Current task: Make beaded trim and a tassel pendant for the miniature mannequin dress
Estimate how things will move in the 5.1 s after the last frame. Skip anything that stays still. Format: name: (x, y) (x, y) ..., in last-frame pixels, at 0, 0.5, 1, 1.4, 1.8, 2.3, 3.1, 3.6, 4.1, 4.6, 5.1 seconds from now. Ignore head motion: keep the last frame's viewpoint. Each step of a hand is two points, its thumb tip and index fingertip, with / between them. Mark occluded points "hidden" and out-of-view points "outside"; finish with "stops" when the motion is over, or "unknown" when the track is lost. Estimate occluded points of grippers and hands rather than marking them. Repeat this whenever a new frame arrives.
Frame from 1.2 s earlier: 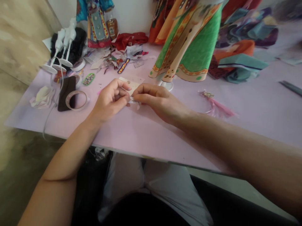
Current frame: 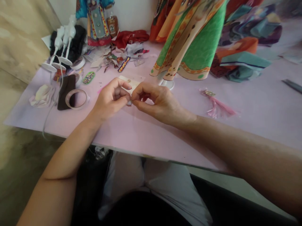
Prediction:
left hand: (130, 98)/(128, 89) (128, 98)/(127, 89) (130, 99)/(127, 89) (130, 100)/(128, 90) (130, 99)/(127, 91) (130, 97)/(127, 90) (130, 100)/(127, 91) (131, 101)/(126, 91) (136, 100)/(128, 91) (136, 100)/(126, 90) (128, 99)/(128, 89)
right hand: (133, 102)/(134, 103) (131, 101)/(137, 96) (130, 101)/(134, 101) (130, 101)/(137, 103) (130, 103)/(137, 102) (131, 102)/(137, 103) (132, 101)/(135, 103) (131, 101)/(136, 104) (131, 97)/(139, 100) (133, 98)/(137, 99) (131, 102)/(136, 100)

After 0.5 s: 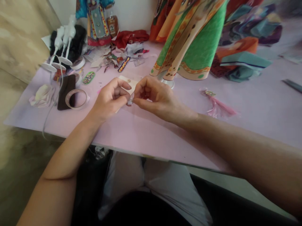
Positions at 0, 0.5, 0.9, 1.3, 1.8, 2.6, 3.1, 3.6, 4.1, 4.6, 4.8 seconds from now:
white strip of beaded trim: (131, 99) (132, 102) (132, 103) (132, 102) (132, 103) (133, 105) (133, 104) (136, 103) (135, 101) stops
left hand: (128, 97)/(127, 89) (130, 99)/(127, 88) (130, 100)/(128, 90) (131, 99)/(127, 91) (130, 97)/(127, 90) (130, 99)/(127, 91) (131, 100)/(127, 91) (136, 100)/(128, 91) (136, 100)/(126, 89) (128, 99)/(128, 89) (131, 99)/(129, 90)
right hand: (131, 101)/(137, 95) (131, 101)/(134, 101) (130, 101)/(138, 103) (130, 103)/(137, 102) (131, 102)/(137, 103) (132, 101)/(135, 103) (131, 101)/(136, 104) (131, 97)/(139, 100) (133, 98)/(137, 99) (131, 102)/(136, 100) (131, 102)/(136, 102)

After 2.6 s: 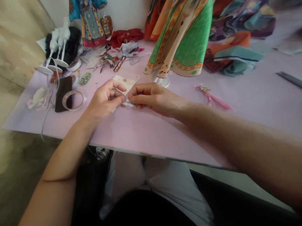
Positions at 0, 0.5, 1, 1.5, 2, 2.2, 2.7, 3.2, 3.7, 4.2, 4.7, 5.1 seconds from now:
white strip of beaded trim: (128, 104) (128, 103) (131, 102) (130, 100) (128, 98) (128, 99) (128, 98) (127, 97) (126, 97) (125, 98) (127, 96) (126, 91)
left hand: (125, 99)/(122, 90) (126, 100)/(121, 90) (131, 99)/(123, 90) (130, 99)/(121, 89) (123, 98)/(122, 89) (126, 99)/(123, 89) (124, 98)/(122, 89) (130, 103)/(122, 89) (128, 104)/(123, 91) (125, 106)/(126, 92) (122, 96)/(119, 88) (118, 89)/(115, 85)
right hand: (127, 100)/(130, 102) (126, 100)/(131, 103) (126, 96)/(133, 99) (128, 97)/(132, 98) (126, 101)/(131, 99) (126, 101)/(130, 101) (126, 98)/(132, 98) (126, 98)/(133, 98) (128, 98)/(132, 99) (129, 99)/(132, 100) (128, 92)/(133, 98) (131, 93)/(134, 93)

